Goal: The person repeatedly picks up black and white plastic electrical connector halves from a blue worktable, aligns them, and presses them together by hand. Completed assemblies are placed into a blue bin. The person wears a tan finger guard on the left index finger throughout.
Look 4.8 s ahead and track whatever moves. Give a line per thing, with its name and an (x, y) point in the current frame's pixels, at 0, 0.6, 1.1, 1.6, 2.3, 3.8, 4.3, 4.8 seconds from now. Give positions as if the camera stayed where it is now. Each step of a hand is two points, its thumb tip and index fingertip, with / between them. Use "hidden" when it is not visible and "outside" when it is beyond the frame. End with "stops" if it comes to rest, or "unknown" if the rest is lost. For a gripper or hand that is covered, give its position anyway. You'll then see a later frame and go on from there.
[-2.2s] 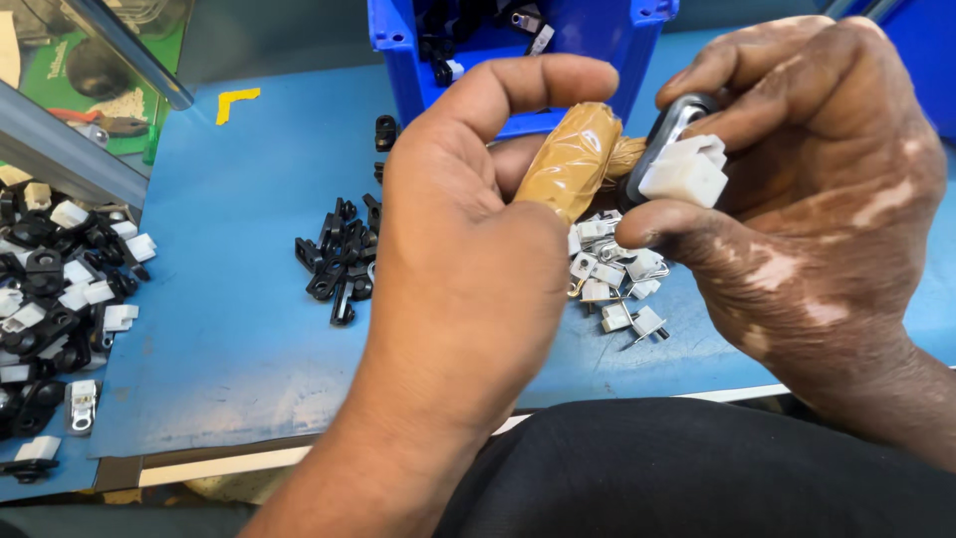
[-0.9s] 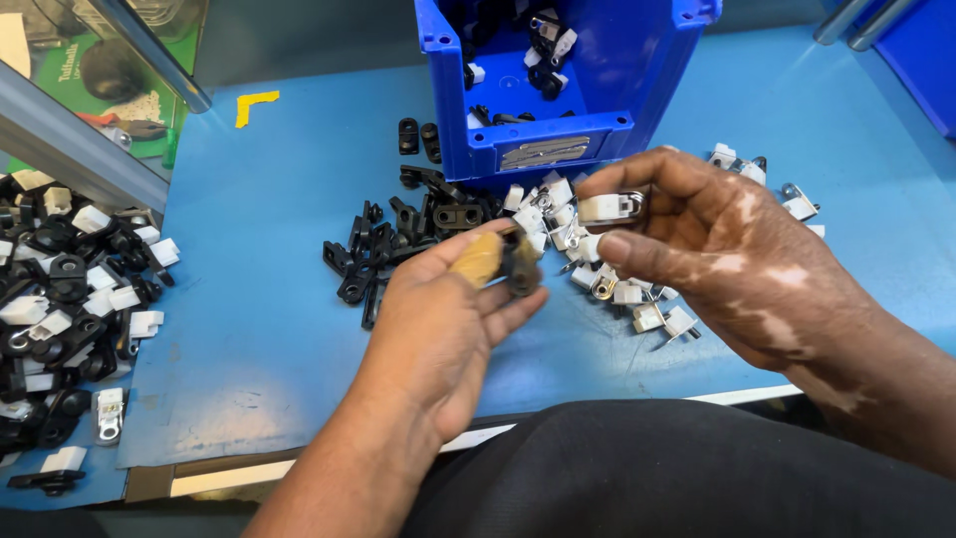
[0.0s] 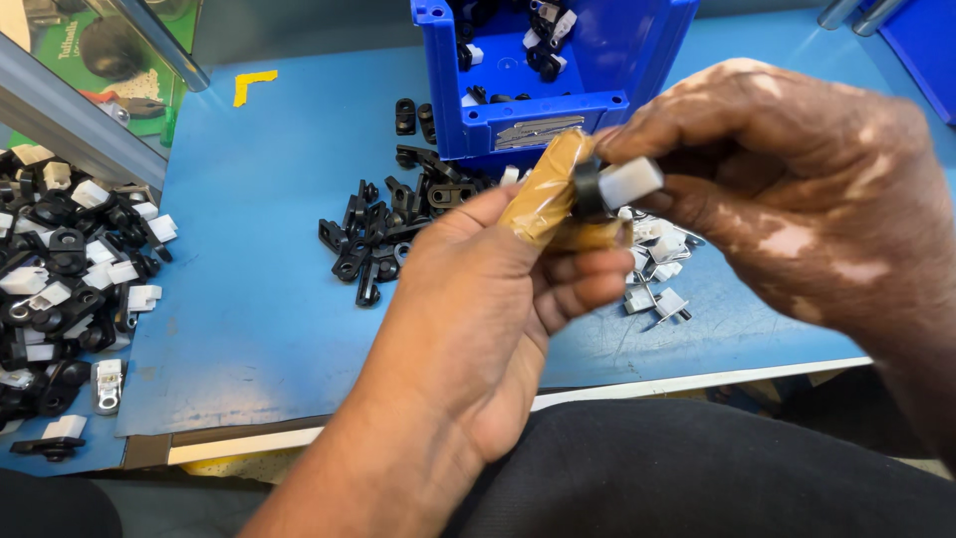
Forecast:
black oval connector half: (589, 187) (609, 200) (633, 150) (654, 125) (568, 145) hidden hidden hidden
white connector half with metal tab: (630, 181) (656, 135) (686, 110) (726, 93) (600, 153) hidden hidden hidden
black oval connector half: hidden hidden hidden hidden hidden (413, 272) (468, 279) (494, 252)
left hand: (553, 176)/(590, 191) (585, 175)/(580, 141) (584, 154)/(592, 126) (601, 156)/(597, 86) (550, 96)/(535, 26) (413, 306)/(424, 281) (434, 263)/(458, 247) (470, 247)/(486, 214)
right hand: (642, 201)/(632, 153) (624, 185)/(664, 103) (666, 132)/(722, 59) (670, 154)/(703, 91) (555, 181)/(596, 110) (486, 261)/(486, 214) (538, 292)/(523, 273) (502, 233)/(512, 239)

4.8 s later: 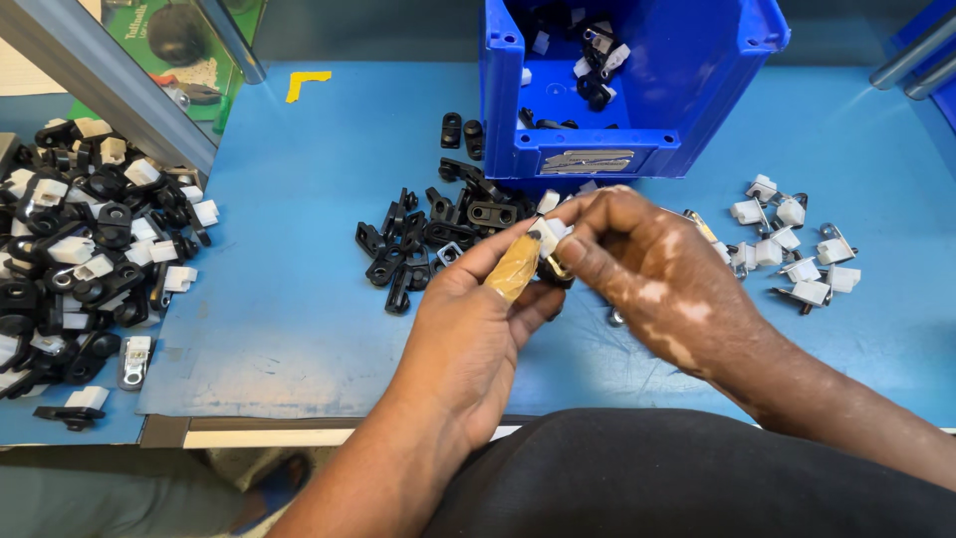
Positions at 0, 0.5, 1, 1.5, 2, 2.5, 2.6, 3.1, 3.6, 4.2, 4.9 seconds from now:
black oval connector half: (550, 266) (581, 249) (587, 202) (638, 183) (675, 137) (667, 136) (681, 121) (632, 163) (671, 148) (656, 33) hidden
white connector half with metal tab: (553, 239) (621, 199) (630, 202) (668, 130) (741, 95) (761, 90) (776, 102) (675, 165) (693, 164) (625, 37) hidden
left hand: (528, 259)/(544, 229) (547, 230)/(565, 210) (562, 218)/(595, 228) (609, 200)/(604, 125) (683, 103)/(662, 61) (653, 96)/(609, 42) (681, 102)/(626, 34) (630, 108)/(611, 43) (618, 185)/(619, 109) (464, 289)/(465, 253) (464, 272)/(455, 246)
right hand: (562, 249)/(569, 255) (619, 219)/(617, 184) (637, 216)/(634, 176) (674, 171)/(667, 112) (724, 147)/(755, 88) (729, 141)/(755, 101) (728, 151)/(756, 124) (614, 149)/(632, 99) (651, 211)/(729, 125) (701, 206)/(711, 108) (563, 264)/(564, 228)

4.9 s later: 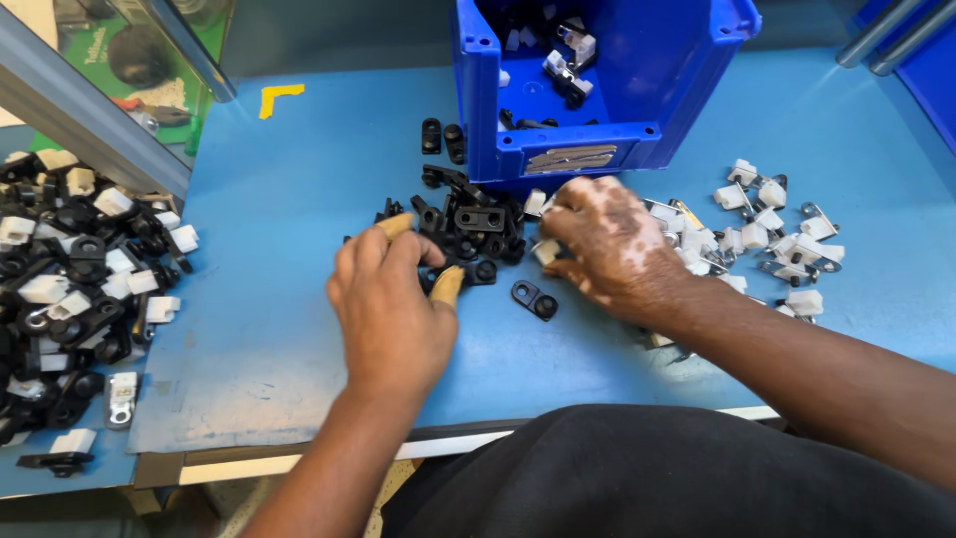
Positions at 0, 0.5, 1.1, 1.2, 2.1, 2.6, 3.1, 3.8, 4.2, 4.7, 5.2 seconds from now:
black oval connector half: (436, 275) (547, 253) (568, 199) (587, 200) (626, 171) (638, 180) (613, 83) (728, 120) (595, 86) hidden hidden
white connector half with metal tab: (547, 251) (629, 213) (637, 194) (632, 199) (665, 124) (692, 135) (688, 131) (725, 161) (617, 104) hidden hidden
black oval connector half: (533, 299) (533, 299) (533, 299) (533, 299) (533, 299) hidden hidden hidden (533, 301) (505, 307) (525, 287)
white connector half with metal tab: hidden hidden hidden hidden hidden hidden hidden hidden (548, 221) (538, 231) (528, 234)
left hand: (445, 281)/(434, 255) (516, 220)/(542, 237) (545, 201)/(586, 224) (554, 196)/(590, 212) (598, 163)/(599, 119) (595, 181)/(593, 147) (611, 121)/(588, 50) (728, 88)/(710, 18) (551, 311)/(545, 270) (502, 292)/(512, 269) (501, 285)/(523, 258)
right hand: (546, 267)/(545, 230) (617, 246)/(619, 204) (656, 213)/(651, 166) (650, 213)/(636, 165) (652, 160)/(697, 95) (674, 166)/(683, 101) (658, 169)/(664, 96) (670, 207)/(771, 112) (677, 175)/(711, 88) (549, 236)/(541, 222) (535, 252)/(535, 223)

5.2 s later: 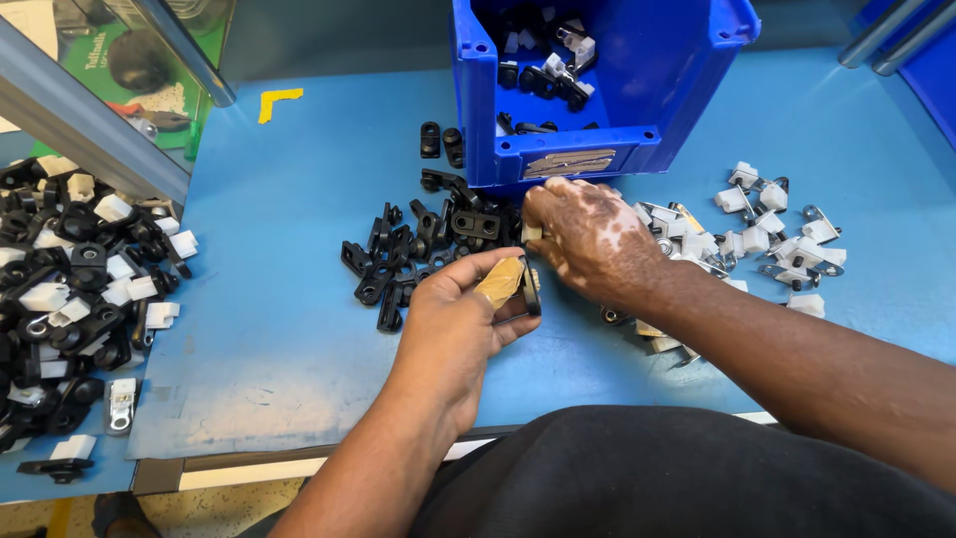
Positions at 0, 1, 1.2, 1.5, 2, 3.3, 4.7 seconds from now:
black oval connector half: (529, 287) (599, 228) (609, 169) (607, 218) (618, 177) (624, 167) hidden
white connector half with metal tab: (532, 233) (611, 191) (637, 147) (649, 165) (665, 145) (649, 190) hidden
pile of black connector halves: (426, 242) (426, 242) (426, 242) (426, 242) (426, 242) (426, 242) (453, 225)
left hand: (505, 285)/(527, 258) (577, 200)/(587, 179) (607, 199)/(601, 122) (571, 199)/(565, 159) (570, 160)/(576, 144) (573, 135)/(579, 97) (465, 293)/(461, 256)
right hand: (539, 251)/(538, 222) (611, 208)/(602, 173) (636, 177)/(628, 138) (628, 208)/(667, 127) (640, 173)/(687, 114) (619, 220)/(672, 131) (562, 243)/(539, 206)

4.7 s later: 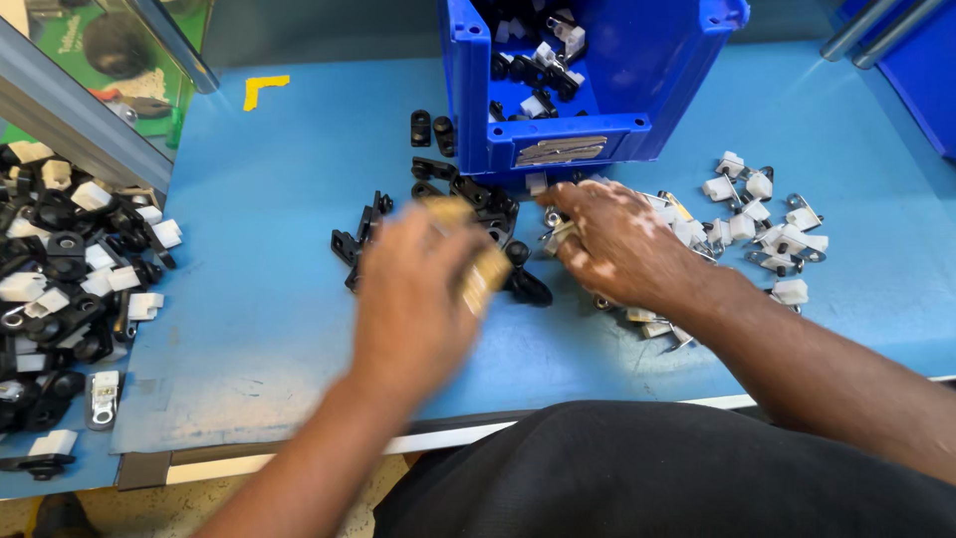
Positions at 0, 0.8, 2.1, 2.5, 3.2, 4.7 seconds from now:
pile of black connector halves: (463, 224) (478, 281) (533, 280) (548, 261) stops
black oval connector half: hidden hidden (453, 335) (453, 335) (432, 276) (728, 213)
white connector half with metal tab: (562, 236) (539, 274) (632, 379) (623, 334) (681, 301) (714, 161)
left hand: (473, 293)/(470, 256) (436, 260)/(462, 236) (475, 239)/(492, 208) (506, 337)/(473, 228) (488, 293)/(470, 240) (686, 175)/(692, 150)
right hand: (570, 244)/(546, 207) (539, 275)/(519, 239) (631, 374)/(605, 377) (619, 331)/(600, 330) (692, 309)/(669, 288) (724, 172)/(713, 140)

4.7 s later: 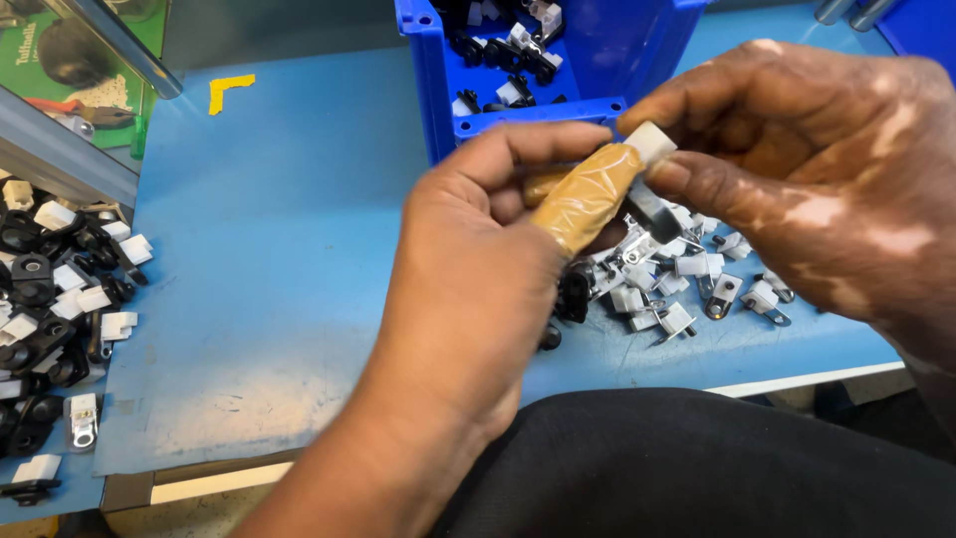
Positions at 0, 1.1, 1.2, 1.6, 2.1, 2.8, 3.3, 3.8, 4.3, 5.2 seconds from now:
black oval connector half: (651, 209) (702, 118) (696, 126) (754, 20) (768, 80) (672, 146) hidden hidden hidden hidden
white connector half with metal tab: (648, 146) (772, 82) (765, 76) (848, 29) (772, 123) (696, 169) hidden hidden hidden hidden
black oval connector half: hidden hidden hidden hidden hidden hidden (564, 274) (557, 227) (634, 169) (658, 109)
white connector half with metal tab: hidden hidden hidden hidden hidden hidden hidden (617, 224) (672, 139) (710, 87)
left hand: (612, 166)/(622, 137) (663, 114)/(664, 61) (654, 106)/(660, 53) (688, 29)/outside (741, 43)/outside (610, 182)/(641, 80) (571, 290)/(567, 254) (514, 248)/(536, 207) (591, 150)/(633, 182) (614, 74)/(662, 141)
right hand: (658, 158)/(646, 122) (720, 107)/(757, 67) (742, 111)/(762, 76) (786, 36)/(801, 25) (685, 158)/(830, 12) (631, 220)/(669, 144) (637, 246)/(625, 209) (614, 246)/(621, 218) (673, 175)/(691, 121) (713, 102)/(715, 43)

